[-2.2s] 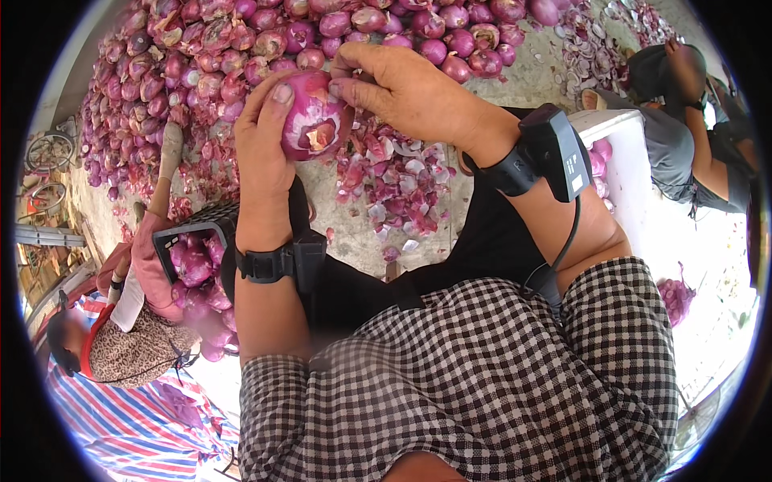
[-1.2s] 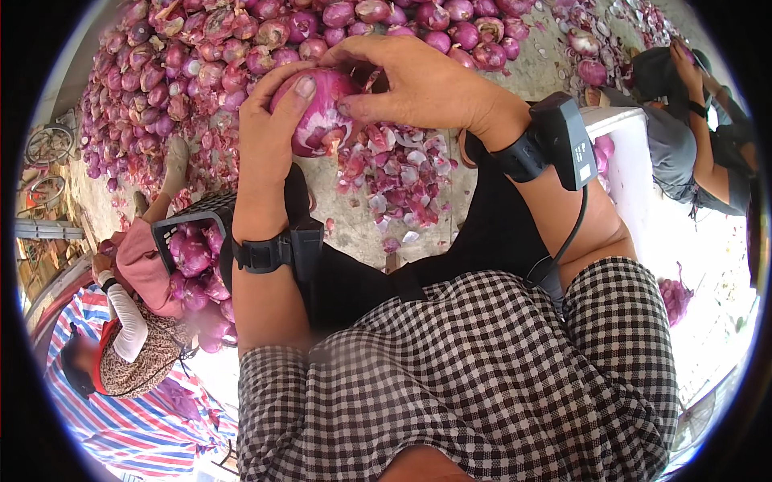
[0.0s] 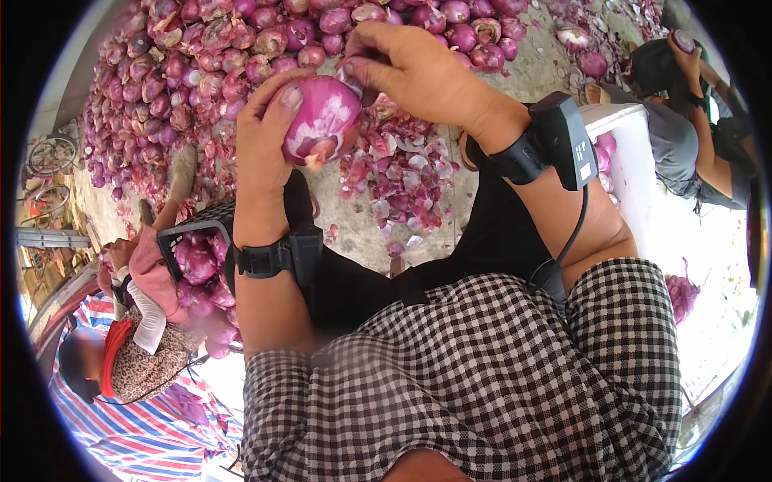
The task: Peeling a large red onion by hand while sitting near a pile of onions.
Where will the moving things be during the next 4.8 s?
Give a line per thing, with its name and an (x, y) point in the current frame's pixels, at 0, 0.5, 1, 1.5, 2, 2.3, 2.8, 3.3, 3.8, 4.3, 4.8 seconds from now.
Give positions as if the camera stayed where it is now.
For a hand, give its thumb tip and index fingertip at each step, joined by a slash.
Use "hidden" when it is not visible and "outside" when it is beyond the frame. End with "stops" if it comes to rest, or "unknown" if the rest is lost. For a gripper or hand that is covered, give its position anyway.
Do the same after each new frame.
large purple-red onion with a dry stem: (320, 118) (293, 108) (294, 96) (291, 85) (295, 88) (292, 91) (268, 102) (251, 108) (280, 127) (273, 116) (275, 122)
left hand: (291, 89)/(306, 74) (220, 102)/(268, 62) (252, 90)/(266, 59) (279, 83)/(258, 56) (271, 86)/(257, 57) (240, 95)/(256, 62) (200, 106)/(245, 70) (195, 122)/(248, 61) (214, 119)/(267, 78) (194, 123)/(273, 60) (206, 118)/(257, 78)
right hand: (348, 73)/(350, 54) (363, 104)/(351, 87) (334, 90)/(328, 52) (334, 73)/(347, 67) (350, 76)/(361, 68) (359, 72)/(367, 57) (371, 75)/(355, 54) (399, 95)/(382, 84) (317, 79)/(315, 67) (355, 47)/(347, 35) (322, 90)/(308, 77)

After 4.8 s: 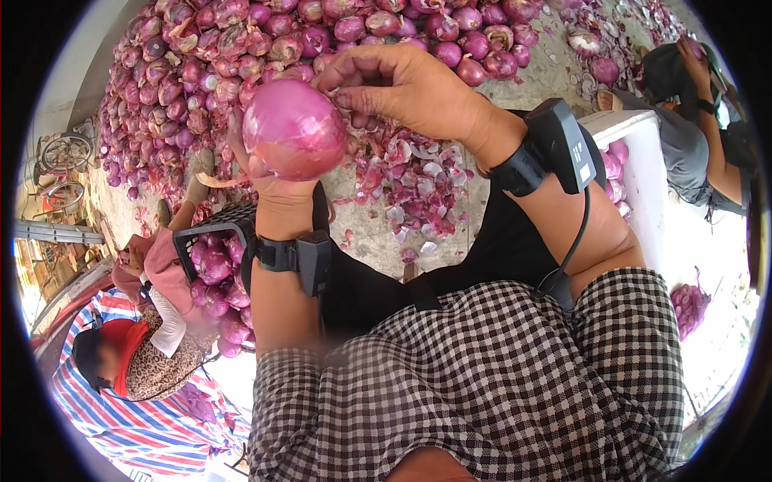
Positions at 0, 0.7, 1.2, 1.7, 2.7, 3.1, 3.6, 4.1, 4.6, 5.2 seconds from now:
large purple-red onion with a dry stem: (293, 129) (295, 101) (326, 88) (323, 90) (311, 108) (292, 122) (307, 122) (322, 111) (321, 112) (294, 96)
left hand: (225, 124)/(276, 86) (235, 108)/(269, 74) (312, 103)/(304, 74) (326, 100)/(301, 75) (240, 125)/(287, 84) (225, 131)/(302, 83) (230, 120)/(291, 84) (247, 105)/(318, 72) (270, 108)/(335, 88) (234, 119)/(273, 82)
right hand: (338, 100)/(325, 87) (343, 109)/(341, 79) (354, 99)/(350, 45) (360, 97)/(366, 69) (379, 51)/(386, 34) (377, 71)/(374, 55) (346, 75)/(328, 63) (368, 82)/(353, 68) (361, 85)/(346, 76) (340, 84)/(339, 64)

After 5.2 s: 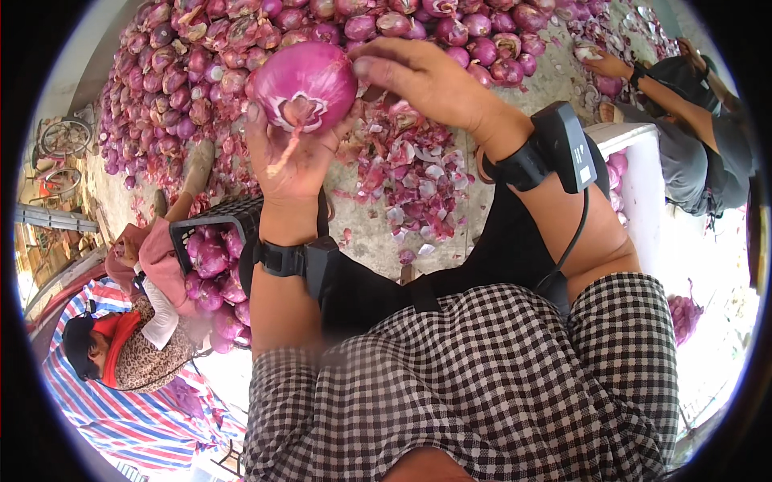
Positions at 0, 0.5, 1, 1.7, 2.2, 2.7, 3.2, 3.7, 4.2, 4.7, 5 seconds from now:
large purple-red onion with a dry stem: (306, 88) (340, 89) (343, 93) (321, 90) (331, 90) (309, 96) (327, 88) (345, 79) (321, 89) stops
left hand: (245, 106)/(285, 73) (316, 106)/(315, 73) (348, 108)/(320, 63) (314, 100)/(294, 68) (302, 101)/(305, 69) (246, 95)/(299, 70) (264, 84)/(306, 71) (270, 110)/(314, 72) (267, 83)/(316, 69) (294, 86)/(306, 68) (287, 84)/(301, 66)
right hand: (357, 78)/(355, 59) (368, 101)/(366, 39) (369, 112)/(374, 69) (364, 92)/(366, 64) (384, 66)/(376, 50) (373, 83)/(368, 65) (355, 110)/(362, 48) (360, 68)/(366, 36) (354, 83)/(353, 49) (357, 108)/(354, 51) (366, 89)/(358, 52)

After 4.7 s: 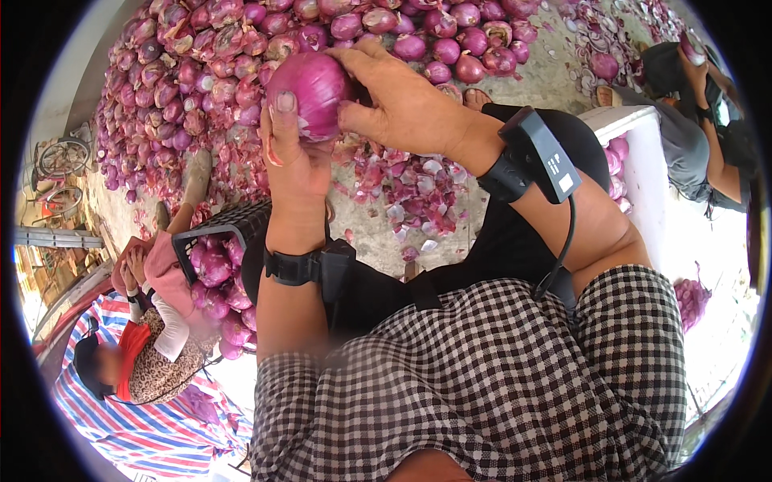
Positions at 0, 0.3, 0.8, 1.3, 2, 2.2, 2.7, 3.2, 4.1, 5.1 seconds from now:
large purple-red onion with a dry stem: (309, 96) (306, 97) (294, 99) (292, 106) (307, 104) (300, 106) (296, 98) (299, 96) (292, 97) (280, 103)
left hand: (274, 97)/(288, 76) (268, 96)/(284, 74) (240, 100)/(269, 79) (236, 105)/(287, 79) (255, 91)/(300, 74) (250, 102)/(304, 78) (241, 97)/(285, 76) (249, 95)/(285, 76) (244, 101)/(271, 77) (227, 107)/(268, 79)
right hand: (340, 114)/(333, 55) (347, 94)/(337, 56) (342, 83)/(356, 71) (361, 81)/(358, 54) (356, 87)/(338, 64) (373, 92)/(353, 77) (335, 101)/(334, 64) (327, 107)/(341, 67) (325, 95)/(330, 72) (346, 81)/(364, 76)

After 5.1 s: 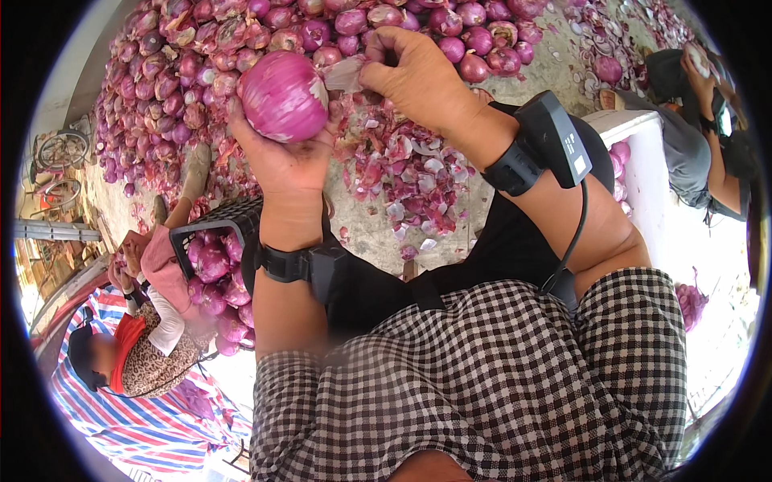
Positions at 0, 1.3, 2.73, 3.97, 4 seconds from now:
large purple-red onion with a dry stem: (283, 96) (293, 117) (316, 117) (320, 117) (315, 126)
left hand: (228, 100)/(271, 72) (217, 108)/(271, 73) (261, 99)/(295, 69) (340, 160)/(274, 107) (336, 166)/(268, 115)
right hand: (352, 76)/(370, 71) (384, 73)/(360, 58) (347, 114)/(327, 56) (331, 134)/(299, 86) (326, 139)/(292, 94)

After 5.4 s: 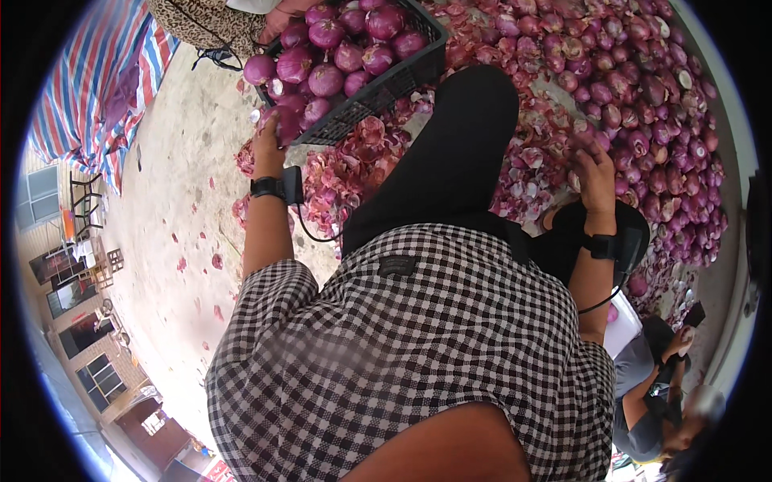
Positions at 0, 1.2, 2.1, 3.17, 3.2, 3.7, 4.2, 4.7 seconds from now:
large purple-red onion with a dry stem: (283, 123) (278, 128) (398, 92) hidden hidden hidden hidden hidden
unpeeled red onion: hidden (624, 84) (624, 84) (604, 81) (604, 81) (604, 82) (607, 80) (623, 75)
left hand: (275, 113)/(272, 116) (261, 142)/(262, 142) (618, 83)/(621, 85) (594, 74)/(596, 78) (593, 75)/(595, 78) (594, 75)/(597, 77) (598, 72)/(600, 76) (615, 56)/(615, 76)
right hand: (578, 151)/(576, 133) (548, 150)/(543, 134) (691, 100)/(688, 94) (599, 84)/(620, 88) (598, 84)/(620, 88) (597, 79)/(620, 90) (599, 79)/(623, 85) (620, 92)/(643, 68)

